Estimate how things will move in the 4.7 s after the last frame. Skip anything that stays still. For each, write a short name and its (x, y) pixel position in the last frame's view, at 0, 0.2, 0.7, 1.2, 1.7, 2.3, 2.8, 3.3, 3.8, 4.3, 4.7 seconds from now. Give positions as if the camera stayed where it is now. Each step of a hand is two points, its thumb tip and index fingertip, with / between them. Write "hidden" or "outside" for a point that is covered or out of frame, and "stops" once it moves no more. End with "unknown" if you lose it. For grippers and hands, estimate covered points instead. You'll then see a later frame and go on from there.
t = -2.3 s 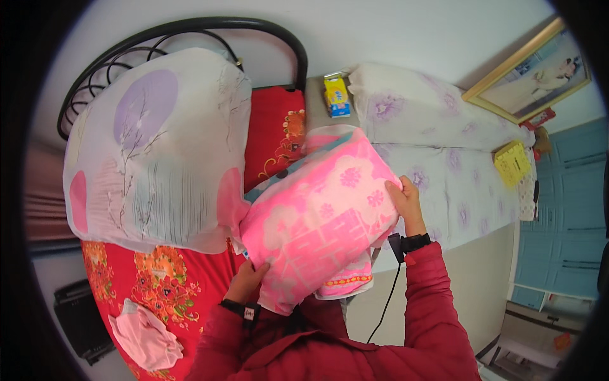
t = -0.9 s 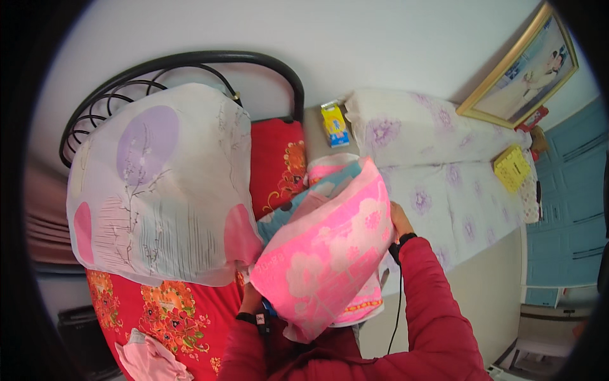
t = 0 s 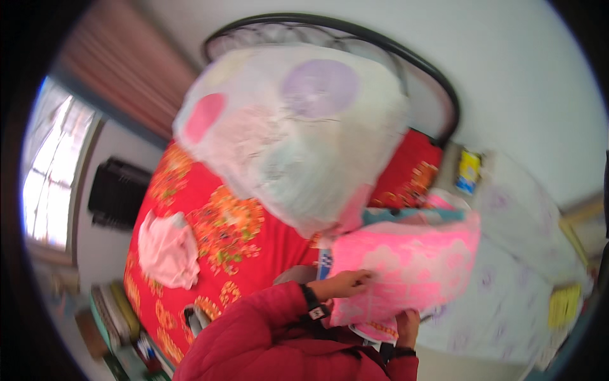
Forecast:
pink floral pillow towel: (402, 269) (402, 264) (401, 251) (399, 252) (411, 258) (417, 277) (306, 277) (226, 273) (232, 266) stops
red cartoon-print blanket: hidden hidden hidden hidden hidden (405, 232) (405, 232) (423, 263) (417, 250) (416, 246) (422, 239)
blue folded sheet with checkered stripe: (404, 216) (399, 214) (376, 306) (392, 265) (406, 213) (461, 298) stops
left hand: (364, 289)/(370, 276) (368, 268)/(369, 259) (362, 261)/(362, 255) (351, 268)/(355, 261) (387, 234)/(380, 216) (392, 266)/(380, 264) (141, 255)/(142, 230) (219, 268)/(215, 258) (367, 246)/(378, 221) (374, 228)/(380, 204) (377, 208)/(379, 199)
right hand: (407, 308)/(409, 304) (421, 301)/(419, 289) (428, 277)/(421, 275) (419, 283)/(409, 278) (423, 294)/(419, 286) (428, 307)/(429, 298) (404, 305)/(402, 300) (413, 285)/(408, 277) (420, 280)/(429, 281) (412, 258)/(413, 252) (414, 280)/(416, 278)

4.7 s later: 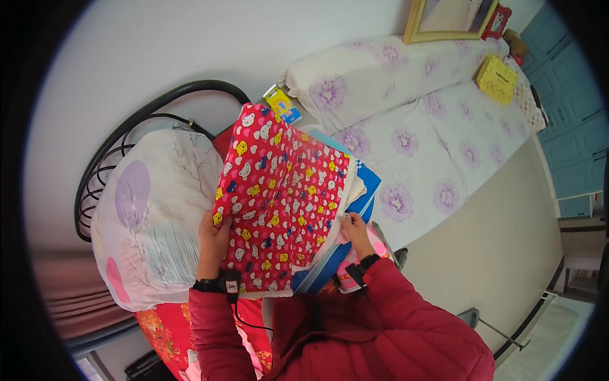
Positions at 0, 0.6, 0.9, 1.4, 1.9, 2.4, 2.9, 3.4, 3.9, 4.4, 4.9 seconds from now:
red cartoon-print blanket: (281, 200) (307, 212) (299, 216) (300, 235) (474, 216) (467, 239) (480, 232) (472, 229) (467, 228) (280, 226) (291, 218)
small pink garment: hidden hidden hidden (300, 183) (316, 206) (338, 158) (416, 140) stops
light grey garment: hidden hidden hidden (290, 171) (290, 171) (307, 182) (323, 192) (347, 199) (385, 152) stops
left hand: (231, 220)/(226, 213) (316, 259)/(312, 240) (271, 256)/(252, 242) (280, 250)/(271, 241) (315, 242)/(294, 218) (337, 172)/(337, 160) (310, 205)/(290, 189) (351, 194)/(346, 183) (343, 212)/(342, 205) (263, 251)/(266, 240) (277, 260)/(259, 251)
right hand: (340, 218)/(344, 214) (337, 226)/(332, 218) (331, 215)/(328, 207) (411, 224)/(417, 204) (527, 252)/(535, 231) (521, 248)/(511, 237) (519, 254)/(511, 246) (515, 248)/(506, 241) (520, 238)/(514, 229) (331, 259)/(328, 238) (321, 245)/(324, 233)

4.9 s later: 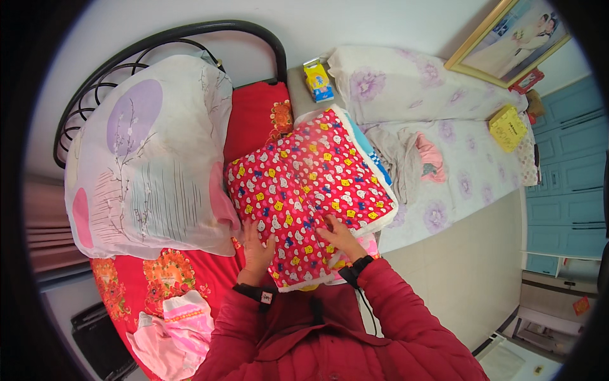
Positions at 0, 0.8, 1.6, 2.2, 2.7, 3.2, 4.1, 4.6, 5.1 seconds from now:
red cartoon-print blanket: (309, 195) (308, 200) (317, 192) (333, 197) (297, 190) (304, 206) (326, 201) (319, 200) (331, 202)
blue folded sheet with checkered stripe: (364, 148) (364, 148) (364, 148) (364, 148) (364, 148) (364, 148) (364, 148) (364, 148) (291, 156)
left hand: (269, 236)/(253, 221) (257, 251)/(250, 232) (290, 213)/(279, 181) (242, 180)/(227, 155) (239, 184)/(234, 145) (282, 217)/(274, 202) (287, 177)/(279, 162) (261, 208)/(249, 193) (244, 224)/(236, 216)
right hand: (319, 230)/(323, 218) (391, 207)/(394, 205) (372, 228)/(374, 214) (438, 207)/(438, 198) (365, 252)/(365, 239) (359, 230)/(354, 227) (334, 250)/(331, 246) (348, 245)/(338, 235) (368, 226)/(365, 215)

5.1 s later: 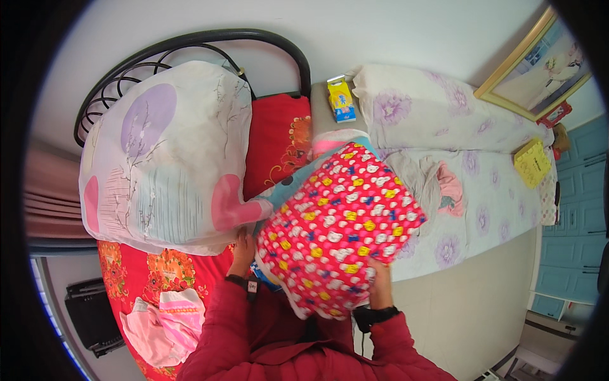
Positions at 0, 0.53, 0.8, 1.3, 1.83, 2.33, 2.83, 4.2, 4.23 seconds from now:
red cartoon-print blanket: (338, 229) (444, 260) (444, 259) (450, 258) (455, 257) (416, 186) (308, 143) (319, 145) (319, 145)
blue folded sheet with checkered stripe: (295, 183) (322, 215) (321, 214) (321, 225) (338, 268) (311, 272) (326, 259) stops
left hand: (250, 235)/(244, 226) (256, 251)/(259, 251) (262, 252)/(264, 252) (281, 283)/(281, 267) (312, 333)/(321, 313) (255, 297)/(252, 283) (277, 262)/(277, 254) (333, 97)/(324, 98) (333, 97)/(324, 98)
right hand: (372, 259)/(371, 246) (478, 288)/(474, 279) (480, 286)/(476, 276) (485, 286)/(480, 275) (487, 283)/(482, 269) (472, 210)/(467, 196) (318, 192)/(317, 189) (363, 202)/(360, 210) (363, 202)/(360, 210)

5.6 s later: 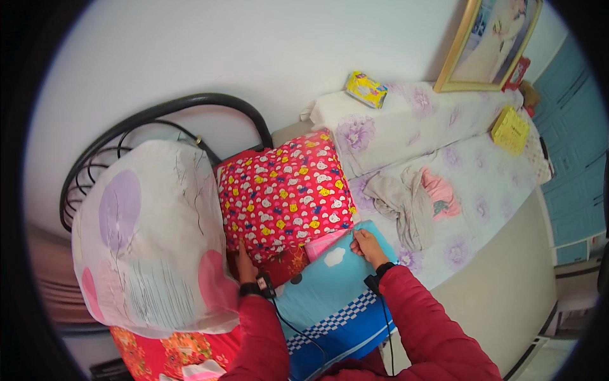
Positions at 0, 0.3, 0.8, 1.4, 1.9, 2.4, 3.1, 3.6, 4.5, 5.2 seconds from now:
red cartoon-print blanket: (285, 195) (274, 200) (275, 202) (264, 203) (282, 205) (281, 204) (281, 204) (281, 204) (281, 204) hidden
blue folded sheet with checkered stripe: (333, 305) (333, 305) (333, 305) (333, 305) (333, 305) (331, 305) (330, 305) (337, 285) (320, 236) (287, 206)
left hand: (240, 242)/(240, 241) (250, 240)/(246, 240) (265, 261)/(268, 260) (257, 248)/(257, 241) (269, 259)/(273, 255) (273, 309)/(264, 300) (263, 326)/(259, 316) (258, 336)/(245, 311) (227, 256)/(212, 236) (255, 245)/(228, 229)
right hand: (356, 229)/(353, 237) (338, 214)/(344, 205) (351, 206)/(353, 207) (348, 207)/(346, 202) (358, 206)/(358, 205) (372, 224)/(383, 214) (380, 249)/(378, 251) (429, 244)/(423, 231) (421, 191)/(416, 178) (368, 202)/(377, 191)

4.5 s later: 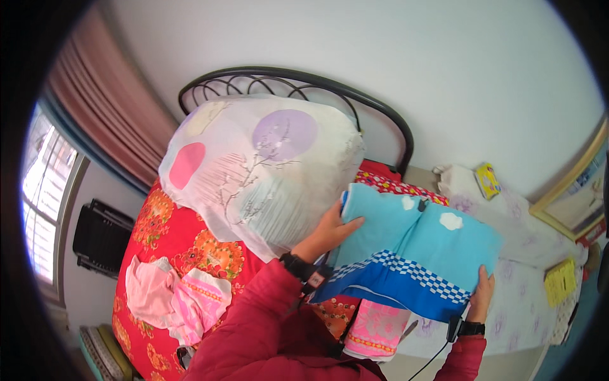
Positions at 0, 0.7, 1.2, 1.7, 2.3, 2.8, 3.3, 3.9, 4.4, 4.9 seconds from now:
blue folded sheet with checkered stripe: (409, 252) (400, 228) (386, 223) (392, 217) (393, 217) (397, 216) (392, 215) (394, 219) stops
left hand: (360, 221)/(353, 203) (365, 230)/(356, 207) (352, 269)/(349, 261) (354, 241)/(349, 229) (350, 241)/(345, 231) (354, 241)/(350, 229) (379, 251)/(377, 237) (374, 259)/(374, 248) (280, 283)/(280, 281) (221, 182)/(221, 162)
right hand: (482, 266)/(482, 258) (441, 257)/(449, 255) (449, 258)/(446, 260) (444, 262)/(442, 265) (443, 260)/(443, 262) (435, 248)/(447, 241) (426, 242)/(431, 235) (422, 274)/(429, 264) (401, 299)/(404, 301) (400, 309)/(404, 309)

